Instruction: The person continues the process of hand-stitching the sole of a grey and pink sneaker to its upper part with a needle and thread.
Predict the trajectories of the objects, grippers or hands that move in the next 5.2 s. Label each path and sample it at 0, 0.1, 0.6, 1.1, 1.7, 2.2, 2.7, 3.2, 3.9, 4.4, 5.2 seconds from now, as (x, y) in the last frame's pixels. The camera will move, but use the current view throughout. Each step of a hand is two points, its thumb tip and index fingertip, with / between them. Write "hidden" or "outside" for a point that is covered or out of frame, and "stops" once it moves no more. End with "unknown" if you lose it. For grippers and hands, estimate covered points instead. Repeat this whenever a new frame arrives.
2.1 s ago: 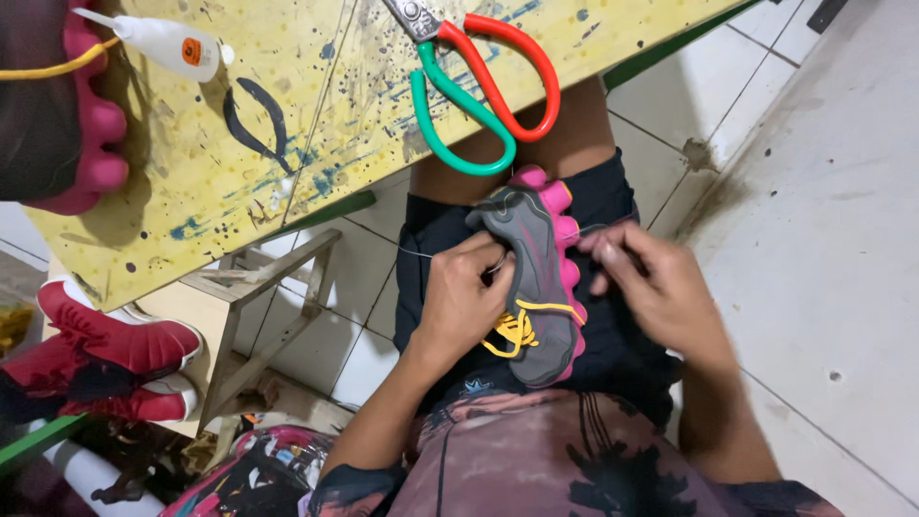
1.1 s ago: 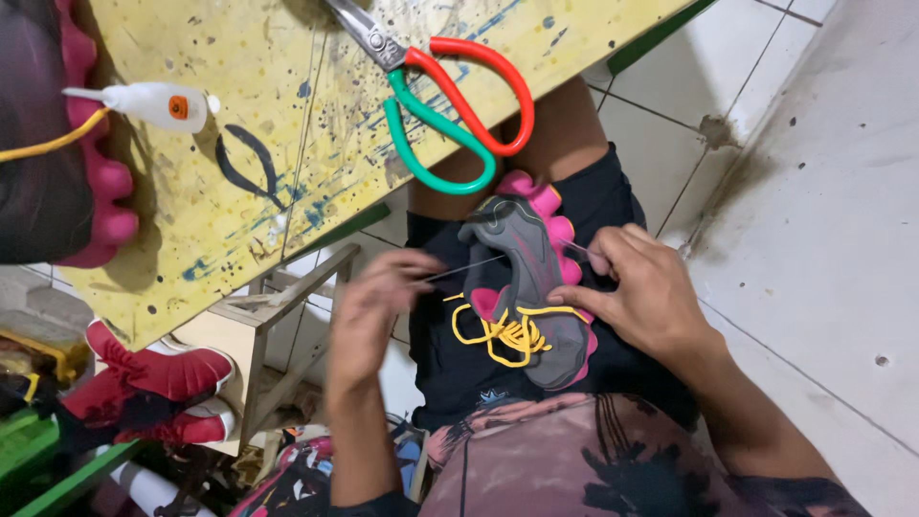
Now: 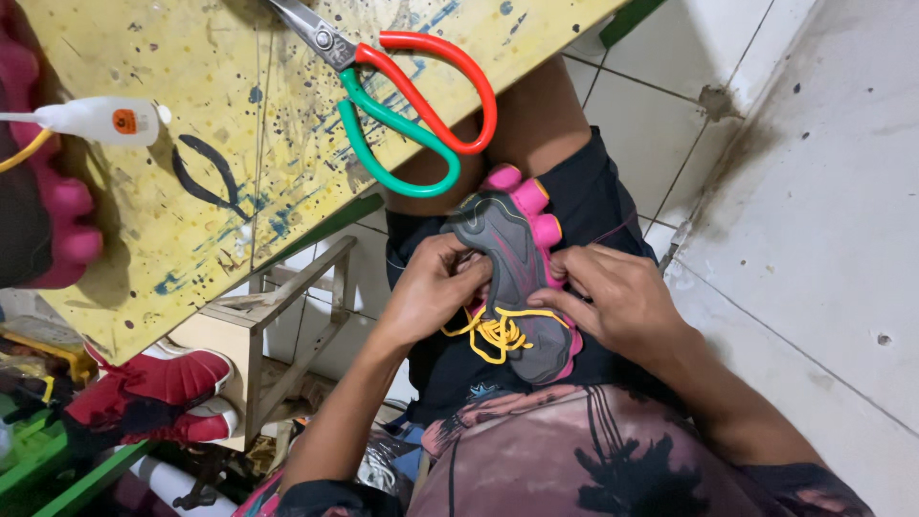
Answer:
grey and pink sneaker with yellow laces: (520, 277) (518, 276) (521, 278) (521, 277) (514, 279) (512, 279) (513, 274) (499, 266) (498, 270) (505, 280) (523, 282)
stitching awl needle: hidden hidden hidden (643, 257) (580, 278) (579, 279) (571, 267) (561, 246) (554, 241) (541, 241) (600, 245)
thin stitching thread: (615, 230) (612, 230) (611, 231) (594, 227) (399, 265) (399, 265) (399, 265) (399, 265) (399, 265) (391, 267) (400, 264)
left hand: (493, 264)/(507, 256) (491, 267)/(506, 254) (484, 268)/(502, 268) (530, 283)/(518, 267) (522, 286)/(516, 258) (522, 284)/(519, 253) (521, 287)/(515, 255) (512, 267)/(491, 272) (505, 276)/(496, 271) (457, 274)/(464, 294) (489, 265)/(503, 263)
right hand: (531, 295)/(552, 275) (533, 296)/(554, 277) (539, 291)/(564, 263) (666, 204)/(693, 202) (556, 269)/(539, 260) (557, 264)/(543, 258) (558, 256)/(546, 250) (563, 252)/(503, 176) (533, 258)/(517, 203) (549, 250)/(563, 240) (552, 252)/(563, 251)

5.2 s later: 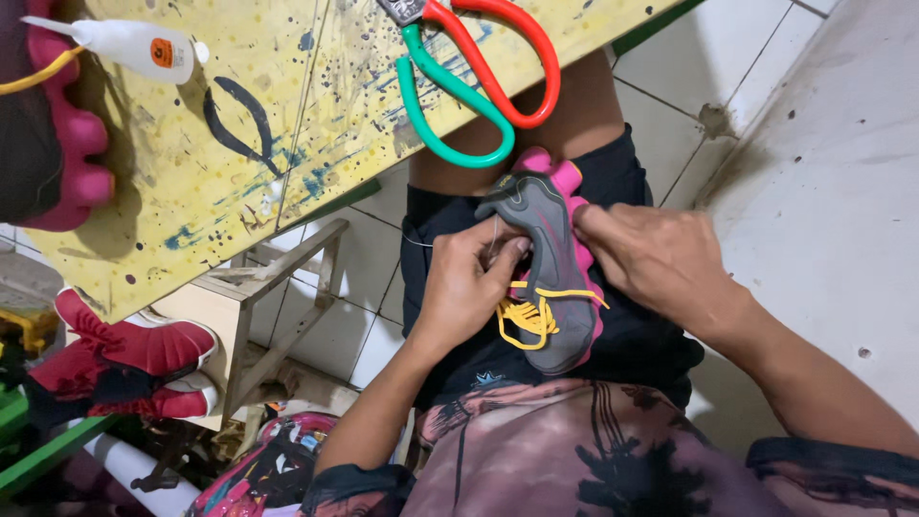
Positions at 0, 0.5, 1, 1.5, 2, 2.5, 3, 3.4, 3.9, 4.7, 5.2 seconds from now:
stitching awl needle: (630, 234) (667, 239) (630, 243) (614, 230) (598, 216) hidden hidden hidden hidden hidden (670, 254)
thin stitching thread: (416, 241) (610, 228) (602, 228) (613, 220) (599, 213) (606, 227) (464, 253) (484, 256) (420, 236) (420, 236) (619, 219)
left hand: (520, 245)/(534, 244) (523, 248)/(520, 260) (523, 244)/(506, 278) (522, 246)/(503, 280) (512, 245)/(490, 275) (512, 248)/(491, 277) (406, 255)/(417, 278) (418, 251)/(437, 263) (513, 246)/(510, 260) (504, 250)/(515, 262) (576, 277)/(522, 271)
right hand: (582, 237)/(593, 237) (676, 229)/(665, 235) (643, 246)/(633, 244) (619, 265)/(609, 275) (602, 272)/(589, 230) (748, 221)/(742, 207) (558, 271)/(613, 272) (563, 273)/(571, 271) (565, 270)/(579, 237) (566, 273)/(586, 249) (701, 194)/(717, 204)

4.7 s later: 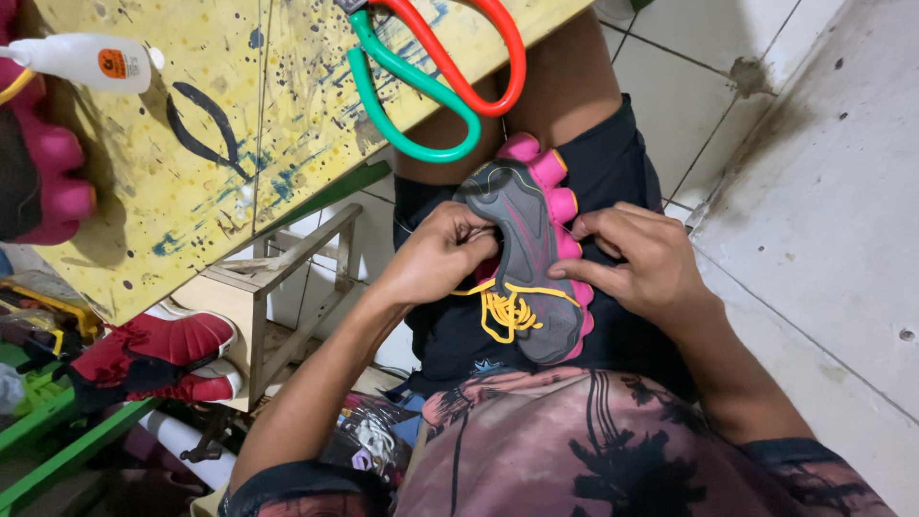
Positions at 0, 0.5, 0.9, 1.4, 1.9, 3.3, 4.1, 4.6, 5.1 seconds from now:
grey and pink sneaker with yellow laces: (533, 251) (532, 250) (513, 253) (508, 255) (509, 253) (522, 249) (535, 255) stops
stitching awl needle: hidden (670, 239) (606, 283) (588, 262) (591, 258) (579, 220) hidden hidden hidden
thin stitching thread: (405, 230) (615, 202) (596, 210) (596, 210) (596, 210) (467, 247) (401, 233) (465, 256) (406, 236)
left hand: (492, 240)/(504, 253) (560, 271)/(506, 264) (522, 272)/(508, 262) (530, 272)/(501, 266) (543, 270)/(494, 271) (438, 257)/(443, 255) (504, 256)/(511, 249) (442, 273)/(444, 272) (507, 229)/(516, 236)
right hand: (552, 265)/(574, 239) (704, 172)/(722, 182) (579, 278)/(566, 262) (558, 247)/(538, 240) (560, 241)/(539, 236) (564, 232)/(574, 178) (568, 225)/(584, 211) (582, 226)/(577, 190) (570, 230)/(561, 197)

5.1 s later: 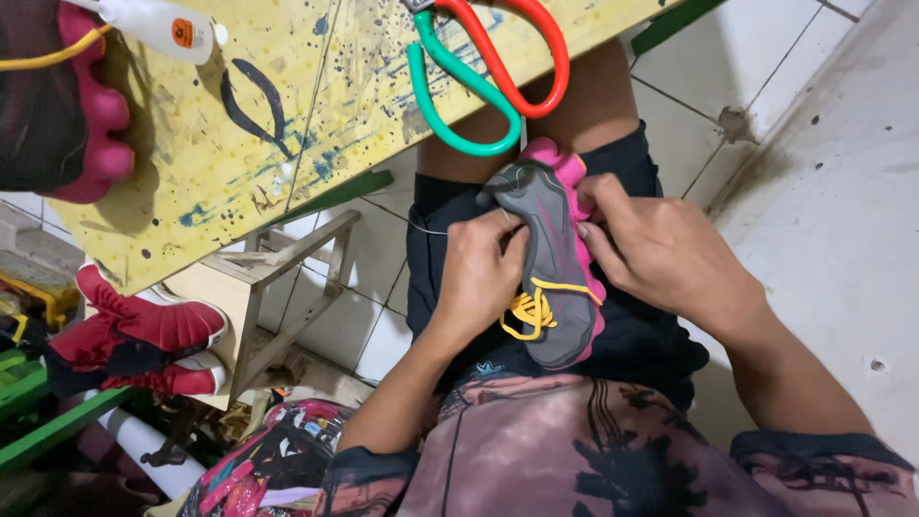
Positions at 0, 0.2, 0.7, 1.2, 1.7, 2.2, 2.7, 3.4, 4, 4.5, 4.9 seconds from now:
stitching awl needle: hidden hidden hidden (633, 299) (652, 239) (632, 223) (815, 248) hidden hidden hidden hidden
thin stitching thread: (427, 230) (428, 231) (424, 225) (428, 226) (610, 227) (595, 217) (669, 235) (452, 241) (430, 225) (436, 229) (436, 229)
left hand: (526, 230)/(534, 237) (523, 238)/(533, 245) (519, 246)/(528, 234) (523, 241)/(505, 265) (511, 243)/(489, 261) (515, 236)/(493, 259) (483, 237)/(482, 247) (287, 261)/(307, 271) (490, 215)/(513, 232) (516, 252)/(530, 249) (514, 244)/(515, 261)
right hand: (589, 231)/(583, 201) (587, 233)/(586, 210) (600, 219)/(647, 223) (652, 271)/(640, 273) (653, 219)/(648, 232) (624, 220)/(619, 205) (794, 256)/(815, 256) (561, 266)/(600, 262) (566, 265)/(593, 215) (567, 263)/(595, 245) (568, 267)/(595, 244)

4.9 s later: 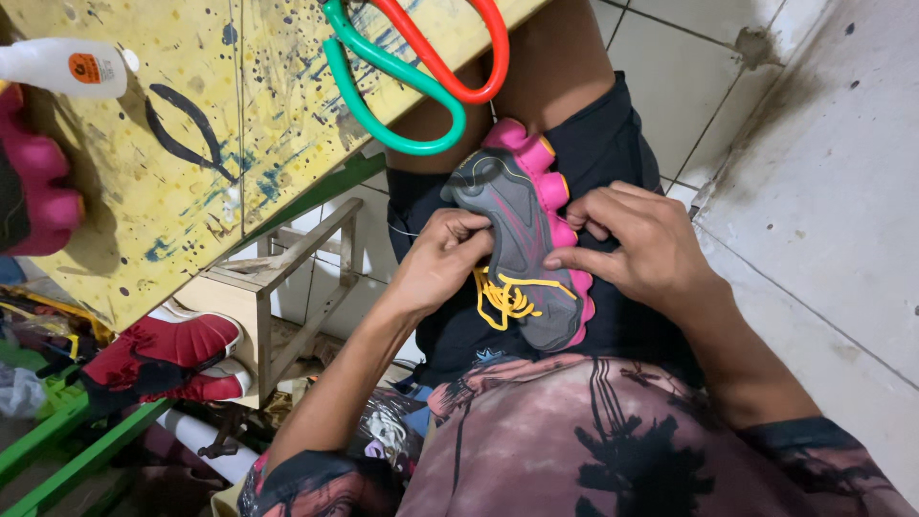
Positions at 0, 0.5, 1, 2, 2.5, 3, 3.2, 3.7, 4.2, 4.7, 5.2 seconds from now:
grey and pink sneaker with yellow laces: (526, 237) (505, 251) (498, 253) (495, 249) (492, 247) (496, 250) (493, 251) (511, 251) (520, 247) stops
stitching awl needle: hidden (664, 233) (584, 286) (574, 264) (572, 231) (558, 227) (557, 229) (555, 221) (552, 220) (570, 233) (589, 246)
thin stitching thread: (404, 233) (595, 202) (582, 199) (582, 199) (582, 199) (582, 199) (445, 229) (368, 241) (388, 240) (469, 235) (558, 223)
left hand: (493, 234)/(495, 254) (510, 256)/(468, 275) (499, 263)/(502, 248) (501, 257)/(502, 255) (507, 240)/(451, 263) (507, 244)/(449, 263) (465, 249)/(461, 247) (432, 245)/(446, 253) (487, 244)/(460, 264) (490, 247)/(505, 234) (484, 235)/(488, 259)
right hand: (546, 258)/(574, 229) (711, 156)/(740, 165) (557, 270)/(532, 254) (560, 250)/(521, 237) (554, 236)/(543, 234) (544, 235)/(541, 211) (551, 235)/(555, 215) (561, 226)/(563, 219) (560, 229)/(576, 221) (561, 219)/(587, 227) (582, 241)/(567, 244)

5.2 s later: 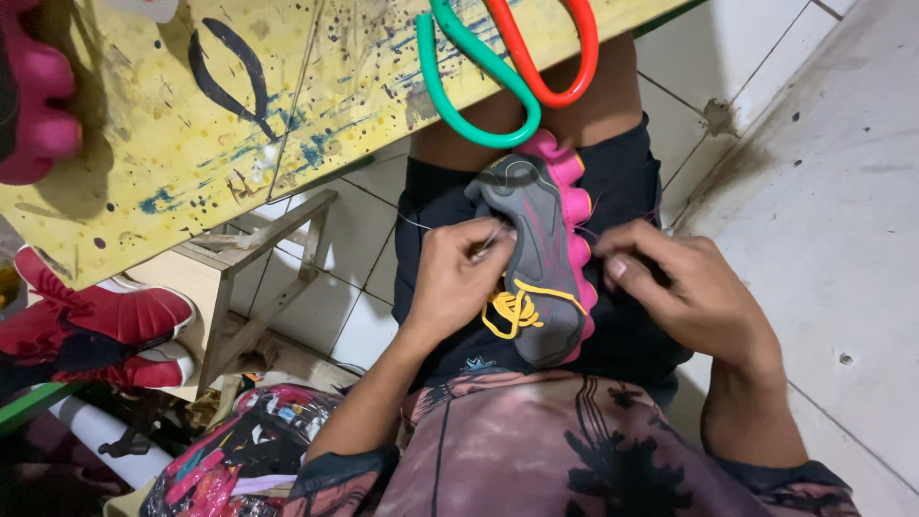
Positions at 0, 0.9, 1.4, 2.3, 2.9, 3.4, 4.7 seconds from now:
stitching awl needle: (617, 260) (597, 250) (606, 253) (591, 247) (580, 234) hidden (642, 306)
thin stitching thread: (586, 236) (418, 223) (416, 223) (416, 226) (403, 232) (422, 227) (421, 228)
left hand: (509, 237)/(511, 261) (491, 225)/(508, 252) (512, 238)/(528, 254) (512, 242)/(524, 256) (479, 264)/(480, 268) (525, 246)/(522, 254) (533, 249)/(501, 268)
right hand: (611, 255)/(596, 256) (602, 256)/(575, 240) (605, 258)/(580, 240) (585, 236)/(604, 244) (591, 242)/(609, 229) (579, 241)/(599, 246) (655, 267)/(650, 269)

